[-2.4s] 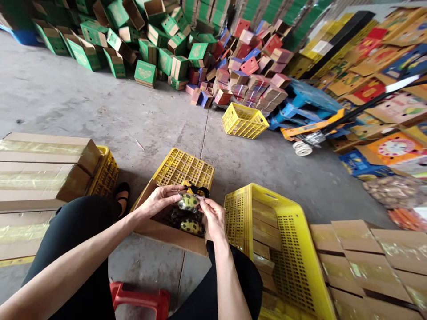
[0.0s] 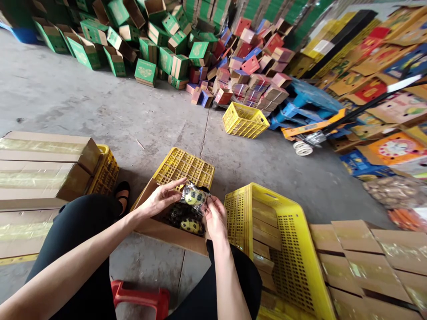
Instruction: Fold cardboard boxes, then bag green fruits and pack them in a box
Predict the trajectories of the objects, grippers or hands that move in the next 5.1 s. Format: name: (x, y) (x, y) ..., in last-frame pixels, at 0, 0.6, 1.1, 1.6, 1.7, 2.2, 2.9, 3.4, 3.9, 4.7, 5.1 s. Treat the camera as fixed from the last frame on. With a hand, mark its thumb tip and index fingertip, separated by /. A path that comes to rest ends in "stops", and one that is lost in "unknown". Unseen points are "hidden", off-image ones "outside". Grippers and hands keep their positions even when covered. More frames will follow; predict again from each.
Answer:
green fruit in a black-dotted clear plastic bag: (193, 196) (190, 195) (191, 198) (189, 201) (188, 201) (189, 201) (188, 205) (186, 203) (187, 202) stops
left hand: (182, 196)/(186, 178) (183, 195)/(182, 191) (184, 195)/(188, 191) (184, 196)/(187, 189) (184, 197)/(187, 189) (183, 203)/(188, 191) (185, 201)/(191, 194) (182, 193)/(185, 196) (184, 204)/(189, 192) (186, 208)/(192, 198) (185, 201)/(191, 195)
right hand: (209, 197)/(207, 197) (201, 201)/(199, 202) (201, 200)/(204, 217) (200, 201)/(200, 215) (200, 201)/(200, 215) (200, 201)/(196, 204) (200, 199)/(198, 193) (195, 206)/(193, 194) (197, 201)/(195, 196) (202, 197)/(197, 200) (202, 199)/(198, 205)

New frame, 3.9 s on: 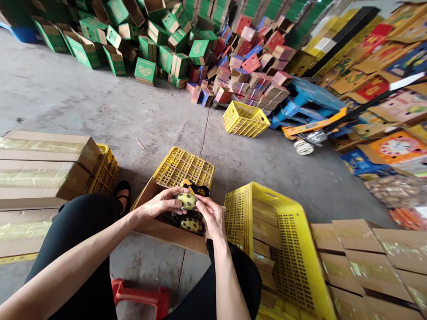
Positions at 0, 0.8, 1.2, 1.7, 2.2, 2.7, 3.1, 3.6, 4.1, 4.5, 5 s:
left hand: (184, 203)/(189, 191) (186, 207)/(192, 197) (185, 201)/(191, 194) (185, 199)/(189, 188) (182, 191)/(185, 186) (184, 196)/(186, 186) (184, 200)/(187, 183) (184, 198)/(189, 193) (183, 194)/(188, 194) (183, 191)/(186, 200) (186, 204)/(192, 195)
right hand: (197, 201)/(195, 196) (202, 196)/(197, 200) (202, 198)/(199, 204) (203, 198)/(199, 207) (194, 207)/(201, 184) (198, 201)/(197, 195) (201, 199)/(199, 199) (203, 199)/(201, 200) (203, 200)/(202, 196) (201, 200)/(199, 200) (201, 199)/(199, 203)

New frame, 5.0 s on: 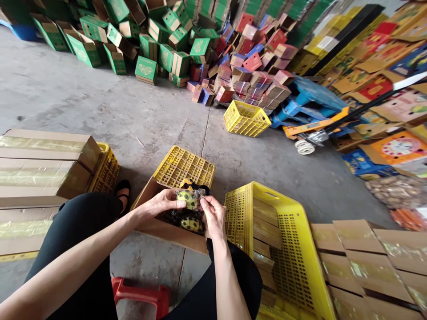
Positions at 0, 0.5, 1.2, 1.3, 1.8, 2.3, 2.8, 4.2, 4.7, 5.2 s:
left hand: (186, 204)/(193, 194) (186, 200)/(192, 196) (184, 194)/(189, 195) (184, 193)/(189, 195) (183, 198)/(191, 186) (185, 196)/(191, 193) (183, 193)/(188, 192) (182, 188)/(178, 191) (186, 196)/(186, 193) (183, 191)/(184, 192)
right hand: (201, 199)/(199, 202) (200, 199)/(200, 193) (192, 206)/(194, 189) (193, 204)/(194, 190) (201, 197)/(197, 196) (201, 197)/(194, 204) (200, 199)/(198, 197) unknown

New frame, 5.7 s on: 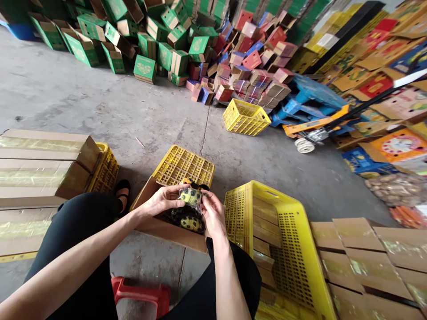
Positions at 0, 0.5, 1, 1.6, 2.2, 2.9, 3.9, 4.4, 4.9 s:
left hand: (184, 203)/(190, 184) (184, 196)/(187, 183) (183, 197)/(186, 182) (183, 196)/(184, 186) (183, 197)/(183, 189) (183, 202)/(186, 185) (184, 193)/(185, 189) (182, 192)/(186, 185) (181, 186)/(177, 190)
right hand: (203, 196)/(202, 191) (194, 200)/(198, 184) (196, 200)/(199, 184) (199, 198)/(198, 189) (201, 198)/(199, 191) (201, 200)/(200, 189) (200, 197)/(198, 207) (199, 197)/(193, 196) unknown

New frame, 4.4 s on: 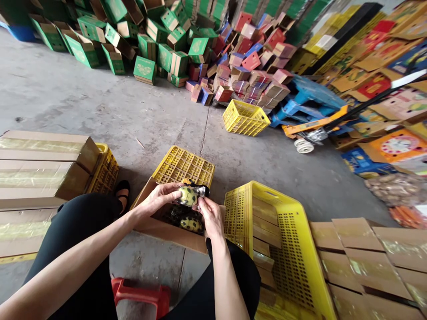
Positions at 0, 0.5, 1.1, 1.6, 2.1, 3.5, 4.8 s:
green fruit in a black-dotted clear plastic bag: (190, 196) (190, 197) (171, 235) (155, 305) (155, 292) (179, 238) (178, 244)
left hand: (181, 193)/(185, 186) (181, 186)/(177, 191) (160, 230)/(157, 225) (131, 315)/(137, 293) (132, 289)/(137, 280) (169, 253)/(175, 221) (160, 235)/(164, 235)

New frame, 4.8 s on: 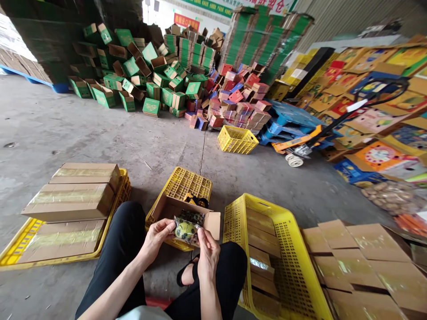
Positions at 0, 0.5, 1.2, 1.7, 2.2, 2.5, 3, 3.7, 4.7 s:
green fruit in a black-dotted clear plastic bag: (185, 230) (184, 231) (185, 231) (182, 231) (181, 236) (184, 239) (185, 238) (187, 235) (188, 243)
left hand: (175, 223)/(176, 227) (176, 222)/(176, 228) (184, 245)/(186, 216) (182, 236)/(182, 224) (187, 246)/(184, 225) (183, 243)/(189, 229) (183, 246)/(183, 225) (183, 239)/(185, 226) (178, 232)/(183, 230)
right hand: (200, 229)/(195, 231) (197, 231)/(194, 228) (199, 230)/(193, 233) (195, 235)/(193, 233) (190, 238)/(188, 238) (195, 238)/(194, 235) (197, 234)/(193, 236) (199, 234)/(195, 239) (203, 234)/(201, 233)

